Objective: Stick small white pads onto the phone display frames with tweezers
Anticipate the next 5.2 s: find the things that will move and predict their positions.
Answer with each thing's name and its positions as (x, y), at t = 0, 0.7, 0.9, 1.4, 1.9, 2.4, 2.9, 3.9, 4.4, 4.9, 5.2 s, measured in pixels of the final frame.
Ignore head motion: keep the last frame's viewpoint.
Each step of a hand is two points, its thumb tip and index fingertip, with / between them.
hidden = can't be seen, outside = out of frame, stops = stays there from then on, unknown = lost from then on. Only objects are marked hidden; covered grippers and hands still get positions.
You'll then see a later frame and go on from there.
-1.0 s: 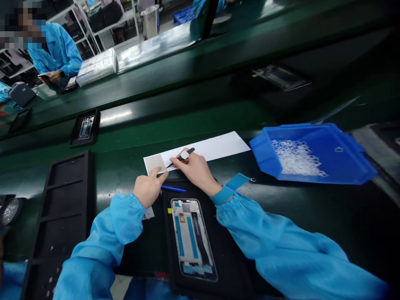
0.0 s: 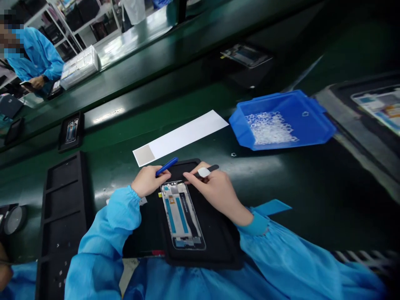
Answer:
black tweezers with white wrap: (201, 172) (201, 176) (201, 176) (202, 176) (200, 178) (217, 180) (254, 162) (225, 159) (213, 158) (222, 159) (206, 177)
blue pen-shaped tool: (166, 167) (173, 171) (173, 172) (178, 174) (179, 173) (155, 189) (124, 198) (215, 84) (145, 101) (117, 192) (96, 259)
black tray with phone display frame: (191, 215) (191, 215) (191, 215) (191, 215) (191, 215) (192, 221) (167, 183) hidden hidden (96, 127) (96, 127)
black tray with phone display frame: (246, 63) (246, 63) (246, 63) (246, 63) (246, 63) (246, 63) (246, 63) (227, 55) (176, 88) (190, 168) (198, 213)
left hand: (168, 174)/(168, 177) (173, 178)/(170, 183) (173, 178)/(171, 183) (174, 181)/(170, 183) (173, 180)/(170, 182) (160, 191)/(158, 182) (137, 191)/(131, 175) (218, 91)/(209, 93) (164, 108)/(156, 103) unknown
right hand: (186, 173)/(191, 180) (186, 174)/(191, 182) (187, 174)/(192, 182) (186, 173)/(191, 181) (185, 178)/(191, 184) (200, 173)/(199, 179) (240, 152)/(219, 143) unknown

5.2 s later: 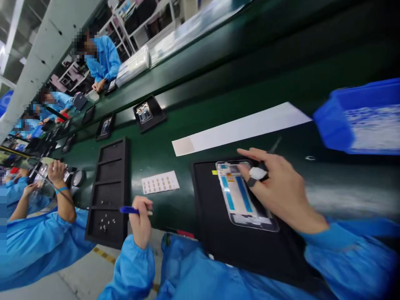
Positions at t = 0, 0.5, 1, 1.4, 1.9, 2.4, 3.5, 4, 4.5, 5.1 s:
black tweezers with white wrap: (260, 171) (158, 178) (160, 178) (203, 183) (233, 182) (242, 177) outside (262, 157) (230, 184) (257, 172)
blue pen-shaped tool: (134, 211) (130, 195) (124, 197) (151, 197) (167, 187) (172, 183) (180, 167) (184, 164) (182, 164) (200, 166)
left hand: (144, 201)/(154, 206) (139, 192)/(138, 192) (136, 193)/(134, 194) (165, 190)/(164, 192) (183, 186)/(181, 185) (189, 181)/(184, 180) (195, 167)/(184, 165) (198, 163)/(188, 162) (196, 163)/(185, 162) (214, 169)/(207, 164)
right hand: (238, 166)/(235, 154) (168, 187)/(153, 183) (168, 187)/(154, 184) (183, 185)/(184, 177) (208, 180)/(210, 173) (217, 176)/(219, 166) outside (270, 157)/(244, 150) (241, 199)/(219, 191) (251, 170)/(244, 170)

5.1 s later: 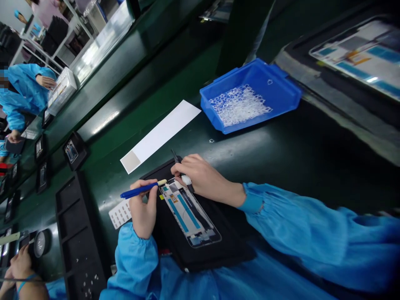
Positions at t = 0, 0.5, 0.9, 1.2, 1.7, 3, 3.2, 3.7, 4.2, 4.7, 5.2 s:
black tweezers with white wrap: (183, 174) (185, 173) (185, 173) (185, 174) (183, 176) (200, 158) (202, 157) (156, 141) (142, 140) stops
blue pen-shaped tool: (143, 189) (155, 187) (157, 187) (164, 191) (156, 186) (178, 202) (179, 198) (153, 177) (144, 170) stops
left hand: (153, 186)/(147, 183) (165, 183)/(162, 181) (166, 184)/(164, 182) (171, 186)/(172, 182) (167, 183)/(163, 181) (169, 196)/(175, 183) (173, 196)/(177, 182) (148, 179)/(153, 167) (135, 174)/(143, 162) stops
right hand: (179, 173)/(175, 176) (184, 173)/(176, 174) (187, 172)/(176, 174) (186, 172)/(176, 174) (185, 177)/(172, 176) (186, 156)/(180, 154) (186, 156)/(183, 155) (145, 147)/(148, 150) (135, 146)/(139, 146) stops

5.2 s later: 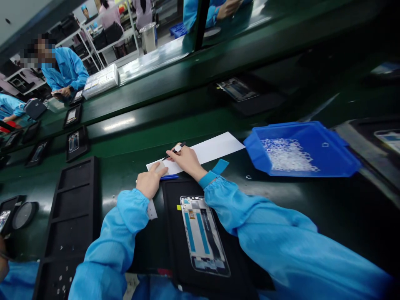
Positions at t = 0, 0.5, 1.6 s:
black tweezers with white wrap: (176, 150) (235, 185) (233, 197)
blue pen-shaped tool: (164, 178) (162, 171) (193, 186)
left hand: (156, 176)/(167, 168) (166, 174)/(170, 168) (194, 193)/(194, 197)
right hand: (167, 152)/(170, 154) (214, 177)/(219, 185) (215, 192)/(215, 199)

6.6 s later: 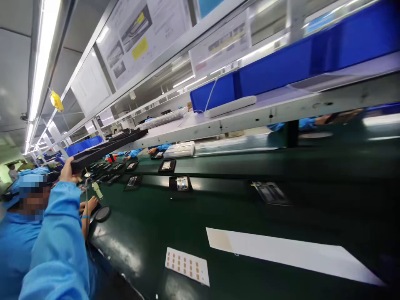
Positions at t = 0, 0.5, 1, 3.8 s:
blue pen-shaped tool: hidden (137, 181) (184, 237) (184, 237)

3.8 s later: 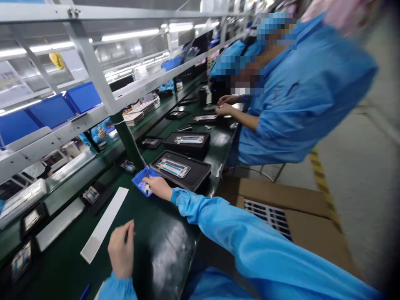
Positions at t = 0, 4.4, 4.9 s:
black tray with phone display frame: (94, 197) (77, 207) (84, 209)
left hand: (131, 227)/(132, 222) (89, 207)/(87, 209) (74, 216)/(73, 218)
right hand: (145, 187)/(145, 182) (144, 188)/(143, 189) (125, 174)/(128, 172)

